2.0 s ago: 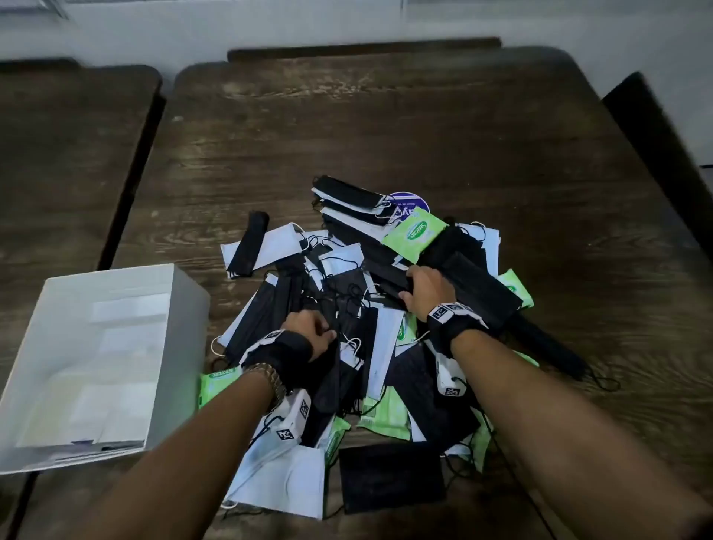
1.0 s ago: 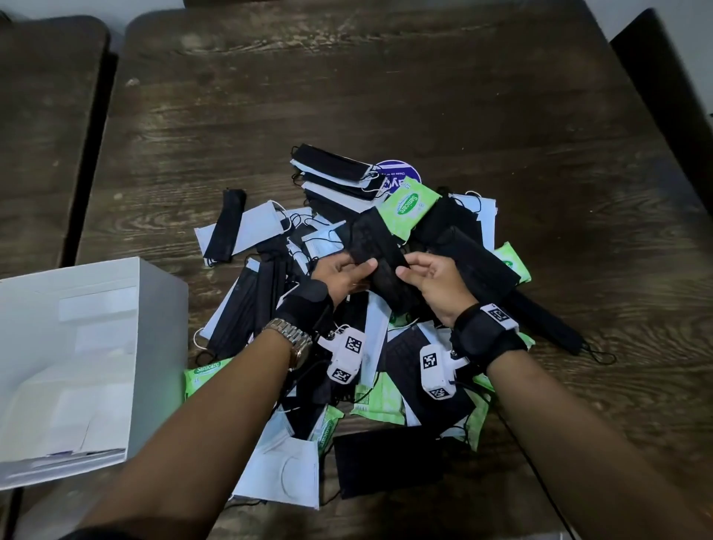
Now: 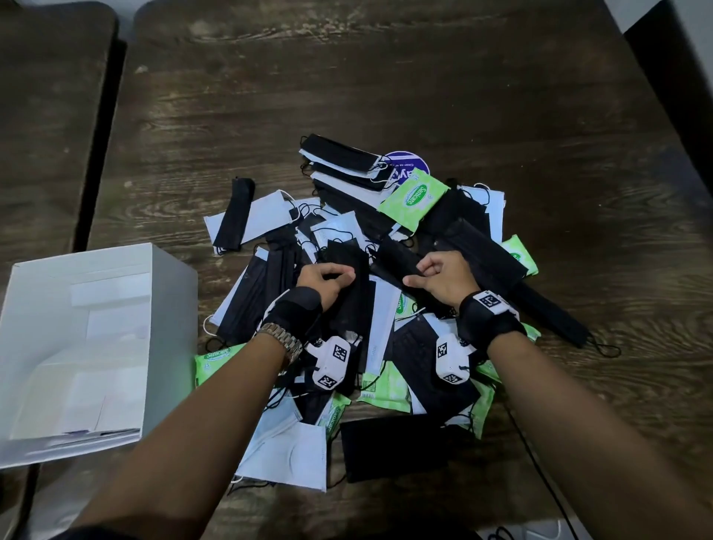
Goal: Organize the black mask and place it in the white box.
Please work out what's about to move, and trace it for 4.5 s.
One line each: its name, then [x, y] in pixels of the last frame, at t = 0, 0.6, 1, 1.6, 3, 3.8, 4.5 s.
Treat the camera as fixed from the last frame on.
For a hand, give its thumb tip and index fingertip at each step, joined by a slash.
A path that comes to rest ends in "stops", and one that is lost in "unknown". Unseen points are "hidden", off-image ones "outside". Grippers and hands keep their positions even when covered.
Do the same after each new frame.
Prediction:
stack of black masks: [346, 284] [362, 276] [363, 290] [345, 289] [381, 289] [391, 278] [396, 237]
left hand: [354, 272]/[355, 270] [361, 263]/[362, 270] [362, 281]/[353, 288] [347, 283]/[346, 275] [365, 274]/[373, 267] [386, 263]/[374, 271] [367, 235]/[376, 259]
right hand: [403, 281]/[418, 275] [374, 276]/[378, 283] [372, 289]/[379, 291] [420, 267]/[419, 265] [474, 259]/[473, 257] [447, 236]/[465, 233] [408, 244]/[411, 241]

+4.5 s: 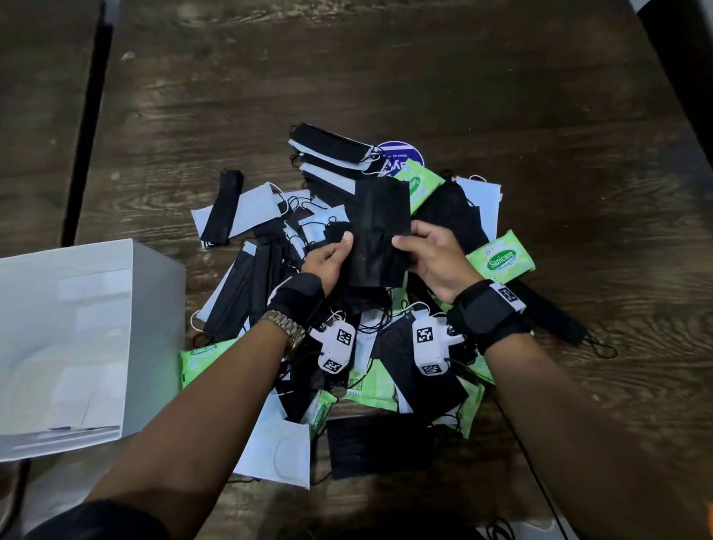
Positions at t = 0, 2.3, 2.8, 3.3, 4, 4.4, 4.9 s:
stack of black masks: [377, 236] [125, 314] [134, 312] [112, 316] stops
stack of black masks: hidden hidden hidden hidden [310, 325] [336, 316] [317, 303]
left hand: [352, 232]/[362, 256] [94, 334]/[83, 336] [119, 317]/[104, 323] [180, 243]/[171, 243] [289, 307]/[278, 305] [286, 290]/[251, 272] [247, 272]/[250, 274]

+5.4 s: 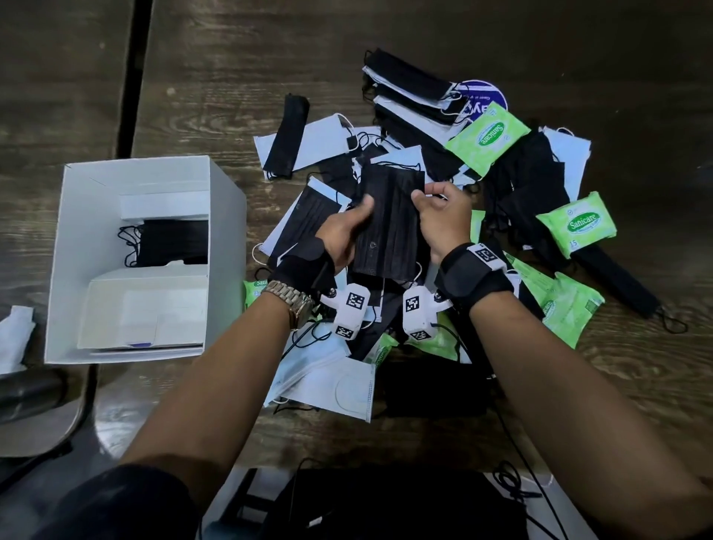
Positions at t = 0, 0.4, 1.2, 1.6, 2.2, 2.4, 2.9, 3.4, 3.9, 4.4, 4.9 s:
stack of black masks: [388, 223] [392, 229] [416, 239] [408, 234] [402, 243] [404, 242] [351, 202] [327, 212] [323, 222] [316, 234] [343, 235]
left hand: [372, 203]/[385, 215] [369, 214]/[373, 222] [305, 230]/[295, 226] [314, 201]/[314, 203] [382, 239]/[393, 231] [391, 225]/[402, 234] [336, 207]/[343, 174] [318, 211]/[327, 196] [314, 226]/[322, 215] [308, 230]/[316, 219] [340, 229]/[346, 222]
right hand: [413, 192]/[419, 194] [395, 225]/[398, 221] [415, 233]/[416, 224] [411, 230]/[408, 220] [409, 236]/[408, 226] [410, 232]/[412, 226] [403, 276]/[420, 265] [376, 273]/[388, 273] [366, 265]/[389, 266] [380, 249]/[385, 259] [439, 233]/[443, 241]

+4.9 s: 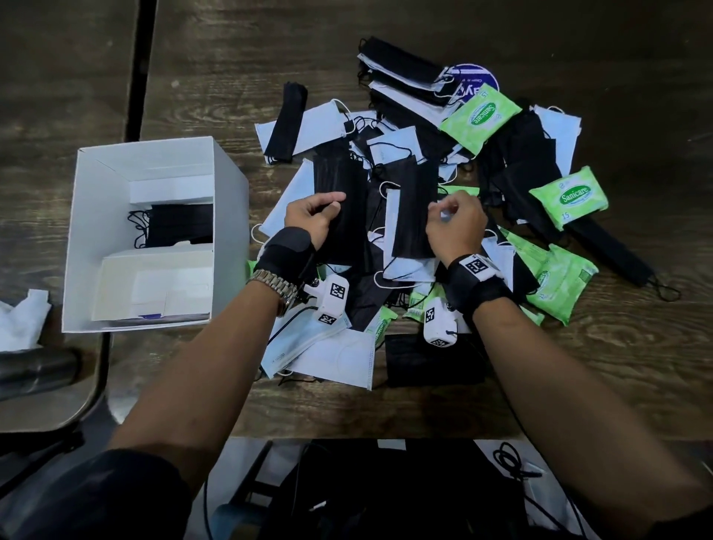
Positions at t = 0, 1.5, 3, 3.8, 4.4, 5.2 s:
stack of black masks: [341, 209] [327, 173] [382, 191] [349, 191] [405, 212] [441, 220]
light blue mask: [396, 228] [405, 212] [414, 220] stops
left hand: [338, 204]/[344, 196] [308, 165]/[315, 151] [371, 187]/[370, 195] [335, 192]/[332, 155] [403, 210]/[411, 195] [445, 217]/[441, 210]
right hand: [433, 205]/[437, 212] [368, 219]/[380, 215] [401, 191]/[400, 180] [460, 224]/[462, 222] [469, 282]/[498, 270] [465, 205]/[479, 211]

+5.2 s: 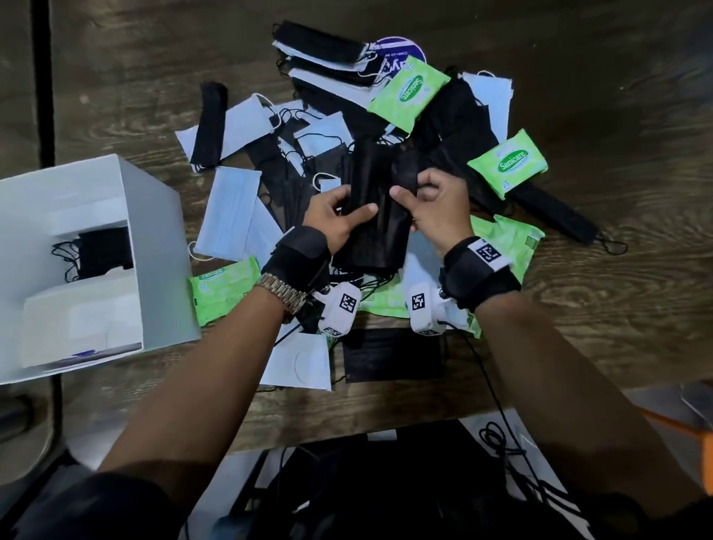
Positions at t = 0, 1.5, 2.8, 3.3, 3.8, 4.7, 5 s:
stack of black masks: [374, 208] [193, 173] [115, 250] [101, 252] stops
stack of black masks: hidden hidden hidden [298, 295] [319, 287] [331, 231] [339, 241]
left hand: [373, 206]/[369, 199] [136, 186]/[123, 164] [77, 243]/[66, 246] [207, 171]/[210, 172] [314, 271]/[305, 245] [323, 215]/[321, 200] [336, 219]/[335, 208]
right hand: [392, 190]/[406, 194] [233, 162]/[218, 158] [101, 224]/[106, 225] [265, 201]/[261, 199] [326, 276]/[350, 253] [361, 209]/[360, 206] [362, 272]/[371, 271]

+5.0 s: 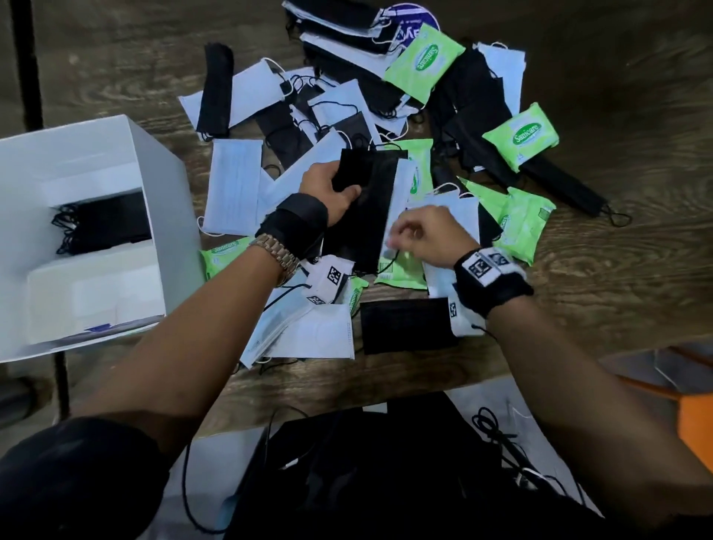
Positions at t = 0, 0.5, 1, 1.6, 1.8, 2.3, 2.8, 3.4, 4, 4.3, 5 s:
stack of black masks: [363, 209] [363, 204] [377, 219] [375, 216] [381, 214] [361, 202] [346, 189] [368, 182] [358, 198] [357, 193] [350, 185]
black pleated mask: [408, 325] [404, 330] [377, 221] hidden hidden hidden hidden hidden hidden hidden hidden
left hand: [358, 187]/[355, 177] [352, 179]/[355, 175] [355, 177]/[370, 191] [374, 199]/[369, 188] [381, 197]/[375, 186] [354, 187]/[367, 182] [347, 176]/[353, 173] [355, 148]/[359, 165] [357, 174]/[353, 176] [356, 177]/[332, 155] [330, 187]/[338, 173]
right hand: [385, 241]/[394, 241] [388, 320]/[396, 312] [382, 199]/[405, 195] [451, 179]/[458, 176] [438, 189]/[454, 188] [433, 135]/[456, 131] [415, 107]/[454, 117] [376, 127]/[394, 152] [365, 164]/[389, 164] [360, 189]/[365, 172] [356, 192]/[359, 168]

